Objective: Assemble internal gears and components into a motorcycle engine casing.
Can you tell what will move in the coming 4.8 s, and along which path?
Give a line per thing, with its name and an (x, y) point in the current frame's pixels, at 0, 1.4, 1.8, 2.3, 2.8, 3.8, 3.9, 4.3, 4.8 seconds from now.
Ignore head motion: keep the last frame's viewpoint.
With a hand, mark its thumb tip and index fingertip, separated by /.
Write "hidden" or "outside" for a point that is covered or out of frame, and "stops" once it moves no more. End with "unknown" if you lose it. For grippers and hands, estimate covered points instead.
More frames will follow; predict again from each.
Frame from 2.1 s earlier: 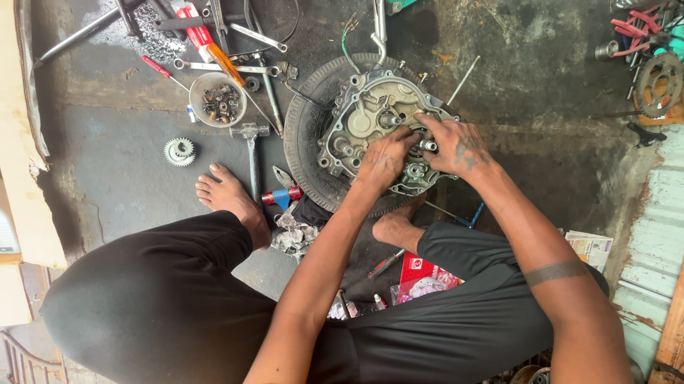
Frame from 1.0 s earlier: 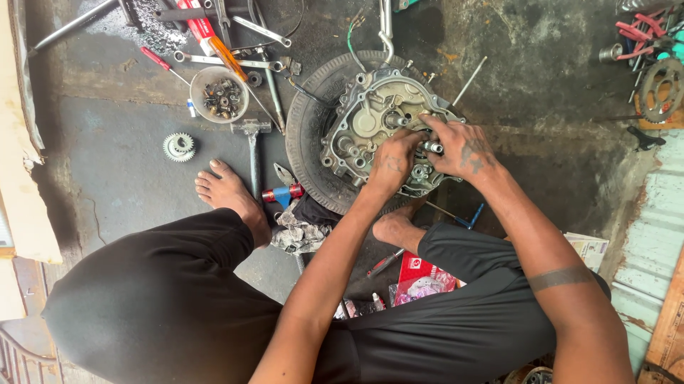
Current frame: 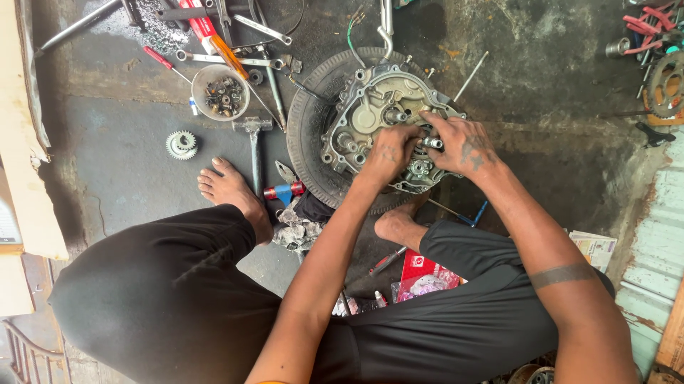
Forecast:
left hand: (417, 140)/(421, 133) (418, 138)/(418, 132) (414, 139)/(418, 131) (416, 141)/(419, 135) (411, 147)/(421, 131) (429, 151)/(429, 140) (432, 150)/(427, 145) (468, 119)/(443, 147) (460, 144)/(428, 150)
right hand: (429, 152)/(423, 111) (428, 151)/(424, 110) (422, 143)/(429, 129) (420, 145)/(425, 136) (428, 133)/(429, 128) (468, 104)/(467, 97) (480, 103)/(480, 98) (570, 86)/(578, 78) (541, 92)/(547, 87)

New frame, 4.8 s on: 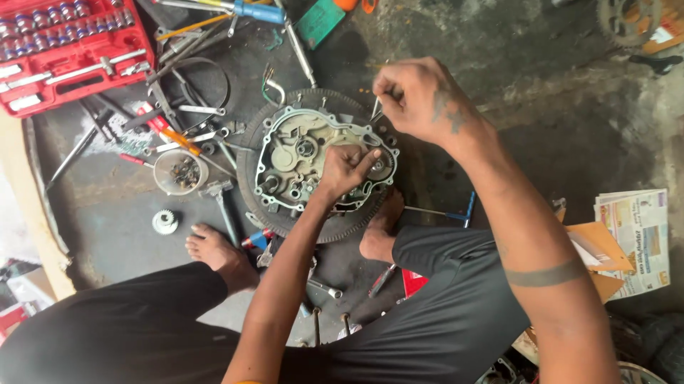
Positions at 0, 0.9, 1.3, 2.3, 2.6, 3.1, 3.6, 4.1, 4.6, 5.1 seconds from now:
left hand: (376, 153)/(347, 168) (345, 168)/(336, 146) (342, 164)/(331, 145) (339, 166)/(338, 146) (339, 167)/(336, 149) (340, 165)/(336, 148) (339, 167)/(334, 149) (338, 167)/(338, 145) (338, 168)/(337, 148) (335, 160)/(332, 144)
right hand: (381, 94)/(382, 88) (343, 142)/(335, 125) (337, 142)/(334, 130) (339, 143)/(340, 131) (342, 142)/(336, 129) (345, 147)/(341, 137) (342, 145)/(341, 136) (342, 145)/(343, 138) (341, 145)/(345, 138) (343, 153)/(325, 143)

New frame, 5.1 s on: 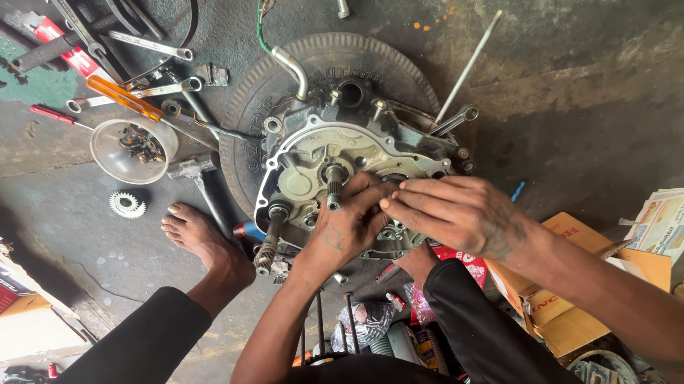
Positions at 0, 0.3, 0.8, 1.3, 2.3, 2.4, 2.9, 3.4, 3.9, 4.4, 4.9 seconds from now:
left hand: (392, 211)/(393, 190) (391, 215)/(391, 195) (384, 215)/(381, 198) (383, 214)/(381, 201) (385, 213)/(388, 189) (385, 213)/(387, 190) (388, 212)/(394, 186) stops
right hand: (411, 214)/(387, 201) (414, 196)/(378, 180) (420, 192)/(389, 179) (413, 197)/(393, 180) (407, 187)/(411, 130) (406, 184)/(411, 127) (403, 190)/(413, 130) (405, 184)/(409, 113) (405, 182)/(410, 129) (405, 171)/(410, 127) (500, 176)/(462, 95)

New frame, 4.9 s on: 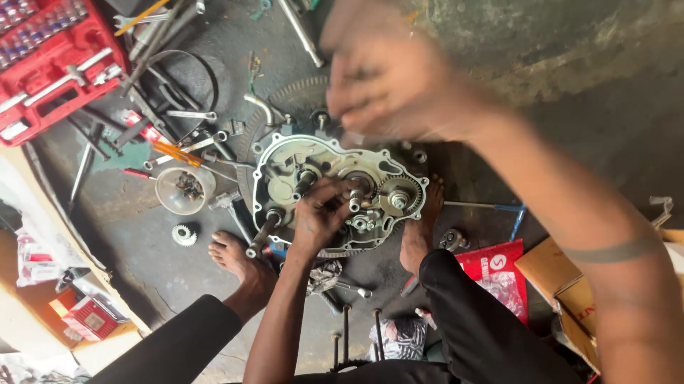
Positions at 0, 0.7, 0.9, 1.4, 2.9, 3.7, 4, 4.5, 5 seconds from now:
large silver gear: (184, 235) (184, 235) (184, 235) (190, 233) (142, 354) (278, 376) (131, 345) outside outside
small steel gear: (183, 231) (183, 231) (183, 231) (183, 231) (183, 231) (183, 231) (183, 231) (156, 238) (101, 252)
left hand: (354, 204)/(354, 183) (372, 163)/(360, 146) (251, 212)/(245, 212) (235, 233)/(230, 232) (397, 168)/(393, 140) (267, 234)/(312, 212) (82, 304)/(143, 286) outside outside
right hand: (361, 137)/(339, 90) (272, 335)/(253, 297) (212, 293)/(199, 279) (198, 243)/(188, 226) (163, 378)/(110, 328) outside/(273, 363) (125, 383)/(70, 368) (46, 290)/(43, 277) outside

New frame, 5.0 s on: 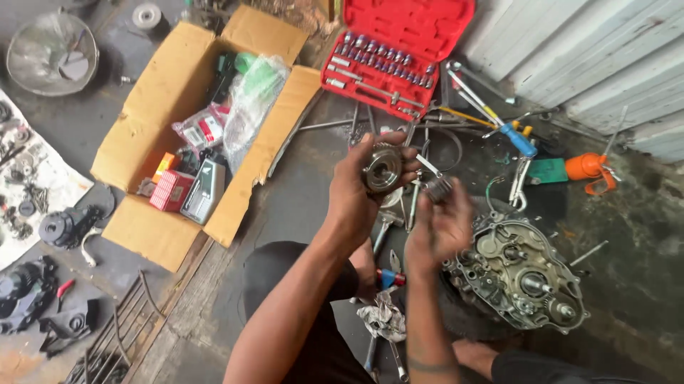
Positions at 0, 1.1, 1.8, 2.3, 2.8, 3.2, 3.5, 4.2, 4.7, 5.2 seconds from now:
large silver gear: (382, 170) (413, 176) (501, 202) (603, 321) (576, 309) (598, 293) (602, 296) (565, 295) (560, 292) (559, 288)
small steel gear: (438, 189) hidden hidden hidden (335, 230) stops
left hand: (365, 134)/(402, 137) (383, 151)/(444, 137) (495, 191)/(514, 166) (590, 332)/(613, 286) (564, 329)/(571, 279) (589, 324)/(606, 268) (590, 324)/(621, 273) (553, 317)/(570, 274) (549, 312)/(566, 271) (552, 306)/(566, 268)
right hand: (414, 192)/(437, 177) (346, 225)/(349, 204) (433, 241)/(447, 235) (582, 348)/(650, 313) (578, 339)/(605, 298) (595, 322)/(621, 284) (602, 321)/(624, 278) (570, 316)/(580, 279) (562, 313)/(577, 279) (562, 310)/(572, 275)

